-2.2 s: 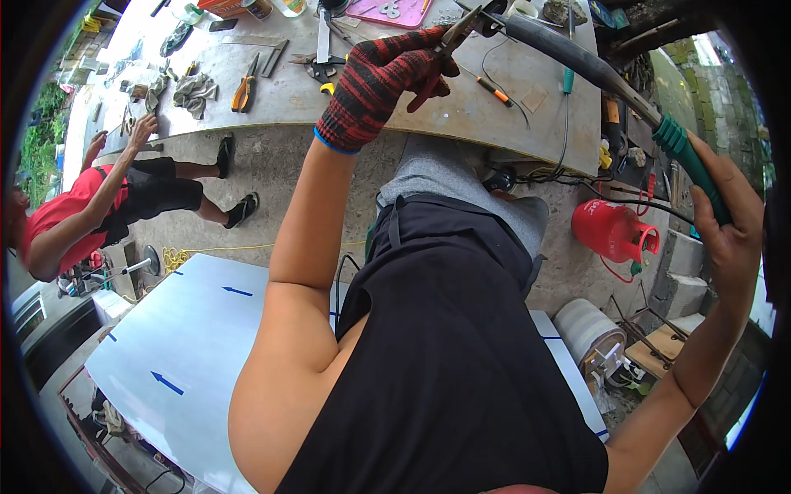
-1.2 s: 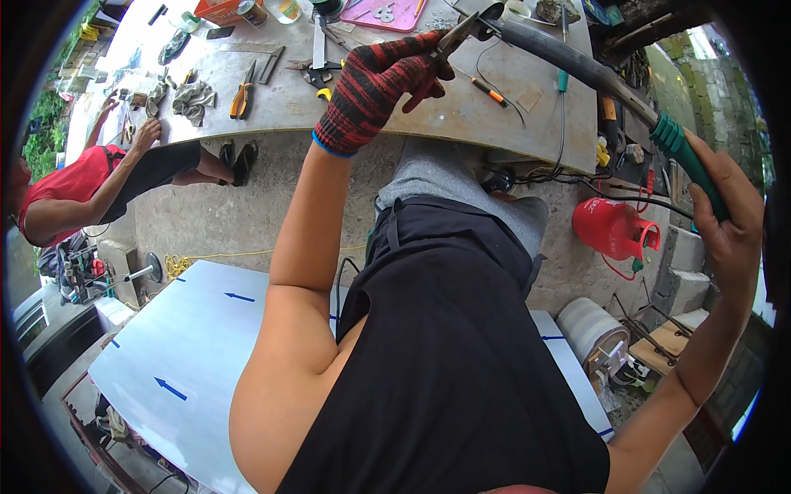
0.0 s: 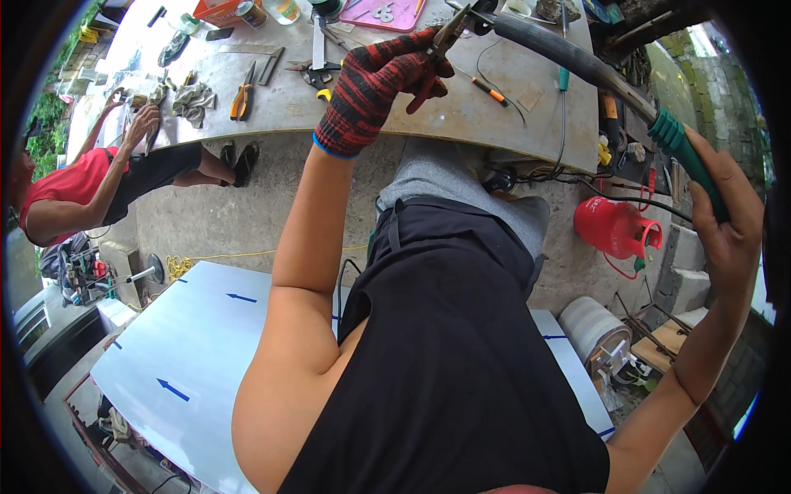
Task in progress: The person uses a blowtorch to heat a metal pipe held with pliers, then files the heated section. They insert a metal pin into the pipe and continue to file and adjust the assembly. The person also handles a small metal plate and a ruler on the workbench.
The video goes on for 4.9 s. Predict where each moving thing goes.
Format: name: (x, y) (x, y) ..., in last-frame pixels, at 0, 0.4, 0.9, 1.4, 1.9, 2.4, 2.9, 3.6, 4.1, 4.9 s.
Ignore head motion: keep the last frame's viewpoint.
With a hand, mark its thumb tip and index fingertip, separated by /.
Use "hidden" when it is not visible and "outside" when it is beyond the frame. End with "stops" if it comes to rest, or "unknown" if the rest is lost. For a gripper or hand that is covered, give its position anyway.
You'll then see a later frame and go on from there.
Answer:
red-handled pliers: (438, 56) (434, 56) (434, 55) (434, 56) (432, 57) (432, 61) (431, 61) (429, 63) (429, 66) (432, 71)
S-shaped metal piece with pins: (482, 16) (478, 16) (478, 15) (477, 14) (476, 15) (482, 21) (481, 21) (481, 24) (482, 32) (489, 39)
large green-handled soldering iron: (627, 94) (624, 92) (627, 93) (628, 94) (629, 93) (629, 94) (632, 95) (632, 97) (630, 106) (637, 112)
right hand: (700, 185)/(693, 135) (698, 185)/(692, 135) (699, 186)/(694, 136) (700, 188)/(695, 139) (702, 189)/(698, 138) (704, 187)/(698, 135) (711, 190)/(703, 140) (706, 187)/(700, 137) (702, 190)/(693, 139) (709, 196)/(705, 151)

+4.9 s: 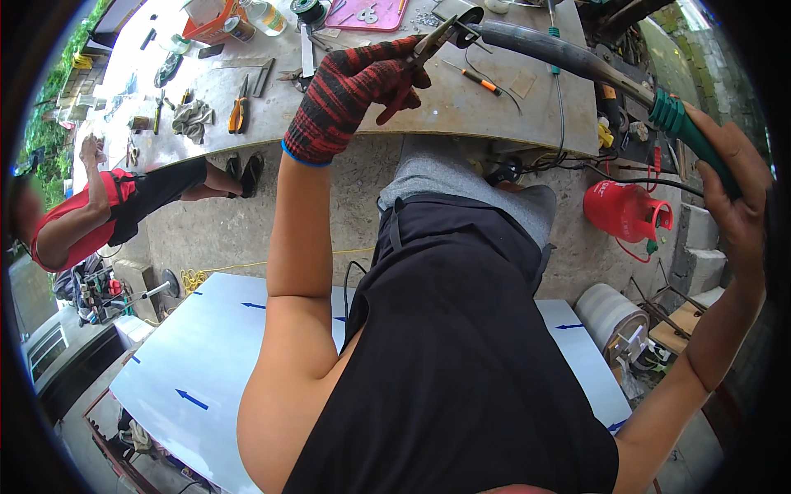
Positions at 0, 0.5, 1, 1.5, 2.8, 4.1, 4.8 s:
red-handled pliers: (412, 67) (413, 66) (418, 80) (451, 99) (472, 111) (477, 116) (498, 149)
S-shaped metal piece with pins: (465, 27) (463, 27) (459, 48) (488, 79) (502, 94) (504, 102) (539, 140)
large green-handled soldering iron: (627, 85) (635, 89) (698, 83) (620, 59) (571, 37) (571, 36) (567, 52)
left hand: (394, 63)/(415, 46) (387, 65)/(411, 47) (381, 84)/(423, 76) (425, 94)/(458, 100) (455, 99)/(484, 110) (461, 104)/(479, 122) (487, 130)/(503, 168)
right hand: (712, 168)/(702, 119) (702, 163)/(698, 125) (721, 160)/(726, 130) (633, 107)/(639, 99) (569, 71)/(581, 60) (573, 70)/(589, 62) (534, 175)/(547, 143)

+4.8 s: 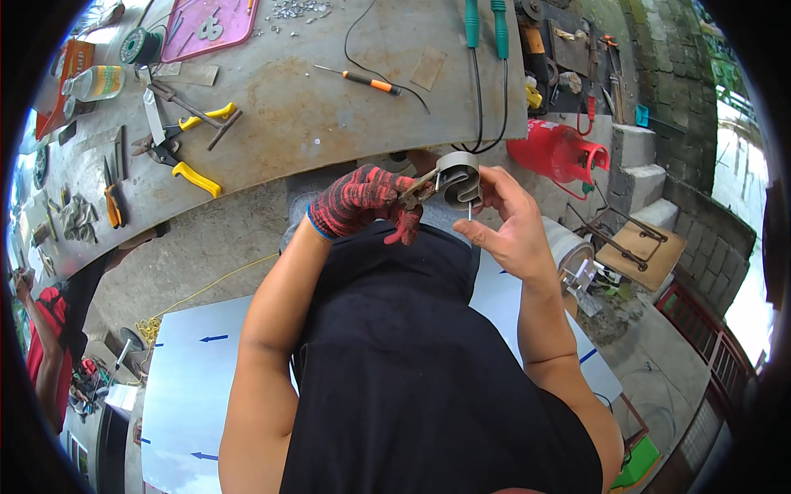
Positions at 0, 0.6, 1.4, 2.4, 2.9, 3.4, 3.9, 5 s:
red-handled pliers: (405, 201) (412, 222) (407, 222) (404, 226) (401, 227) (397, 227) (389, 225) (393, 250)
S-shaped metal piece with pins: (459, 179) (463, 201) (457, 196) (455, 199) (454, 200) (451, 191) (438, 184) (441, 211)
left hand: (387, 189)/(414, 215) (399, 208)/(416, 234) (391, 206)/(421, 222) (387, 212)/(426, 208) (390, 208)/(421, 214) (386, 199)/(410, 220) (369, 203)/(410, 209) (365, 239)/(412, 215)
right hand: (455, 229)/(468, 170) (453, 237)/(470, 199) (459, 233)/(471, 197) (457, 235)/(467, 199) (461, 230)/(467, 194) (465, 227)/(466, 191) (464, 232)/(466, 191) (443, 258)/(458, 206)

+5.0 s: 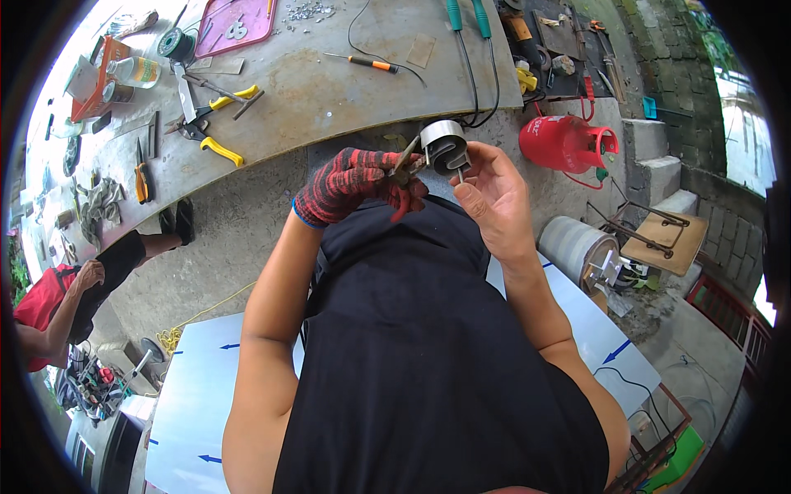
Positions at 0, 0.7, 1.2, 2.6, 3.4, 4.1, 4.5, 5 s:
red-handled pliers: (400, 177) (405, 172) (397, 175) (327, 75) stops
S-shaped metal piece with pins: (445, 147) (453, 141) (462, 142) (455, 133) (439, 165) (437, 171) (437, 177) (437, 178)
left hand: (374, 172)/(420, 161) (384, 170)/(427, 155) (380, 173)/(415, 157) (379, 99)/(363, 63) (436, 185)/(436, 132) (435, 194)/(436, 141) (435, 198)/(434, 148) (436, 200)/(435, 150)
right hand: (452, 189)/(461, 146) (462, 176)/(465, 146) (503, 152)/(465, 155) (449, 172)/(467, 140) (459, 175)/(452, 153) (458, 182)/(452, 164) (457, 184)/(447, 167) (455, 188)/(447, 169)

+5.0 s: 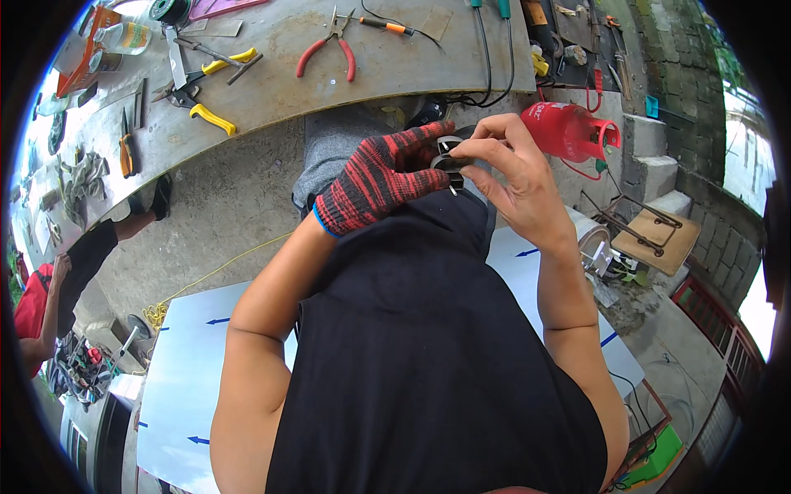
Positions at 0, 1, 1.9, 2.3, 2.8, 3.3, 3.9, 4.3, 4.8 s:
S-shaped metal piece with pins: (449, 161) (459, 155) (465, 159) (457, 157) (456, 157) (458, 155) (455, 149) (454, 146) (460, 153)
left hand: (447, 184)/(447, 129) (454, 185)/(455, 130) (461, 189)/(461, 122) (451, 183)/(462, 117) (452, 185)/(463, 117) (445, 183)/(459, 126) (444, 175)/(453, 116) (449, 172)/(455, 110) (460, 177)/(460, 115)
right hand: (468, 173)/(463, 152) (472, 176)/(471, 154) (477, 181)/(482, 156) (495, 190)/(516, 142) (489, 188)/(504, 140) (480, 184)/(494, 141) (477, 178)/(491, 140) (484, 181)/(498, 143) (491, 184)/(504, 148)

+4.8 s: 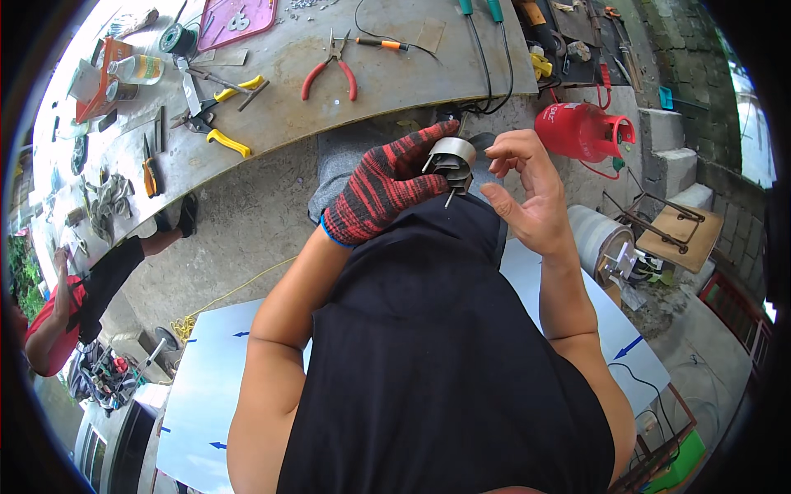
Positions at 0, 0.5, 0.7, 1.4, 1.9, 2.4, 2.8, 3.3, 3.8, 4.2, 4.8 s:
S-shaped metal piece with pins: (451, 162) (447, 161) (442, 149) (234, 67) (198, 64) (204, 37) (198, 33) (172, 45) (167, 53) stops
thin flat metal strip: hidden hidden hidden outside outside outside outside (287, 3) (235, 28) (215, 42) outside
left hand: (451, 186)/(451, 124) (443, 184)/(447, 123) (435, 175)/(432, 113) (243, 77)/(209, 56) (211, 71)/(173, 58) (216, 45)/(179, 31) (216, 48)/(166, 28) (200, 59)/(138, 47) (193, 66)/(128, 56) (188, 70)/(119, 58) (185, 68)/(128, 55)
right hand: (482, 190)/(494, 152) (476, 186)/(487, 149) (473, 179)/(483, 143) outside outside outside (423, 15)/outside (361, 52)/outside (307, 68)/(279, 15) (289, 92)/(259, 34) (388, 39)/outside

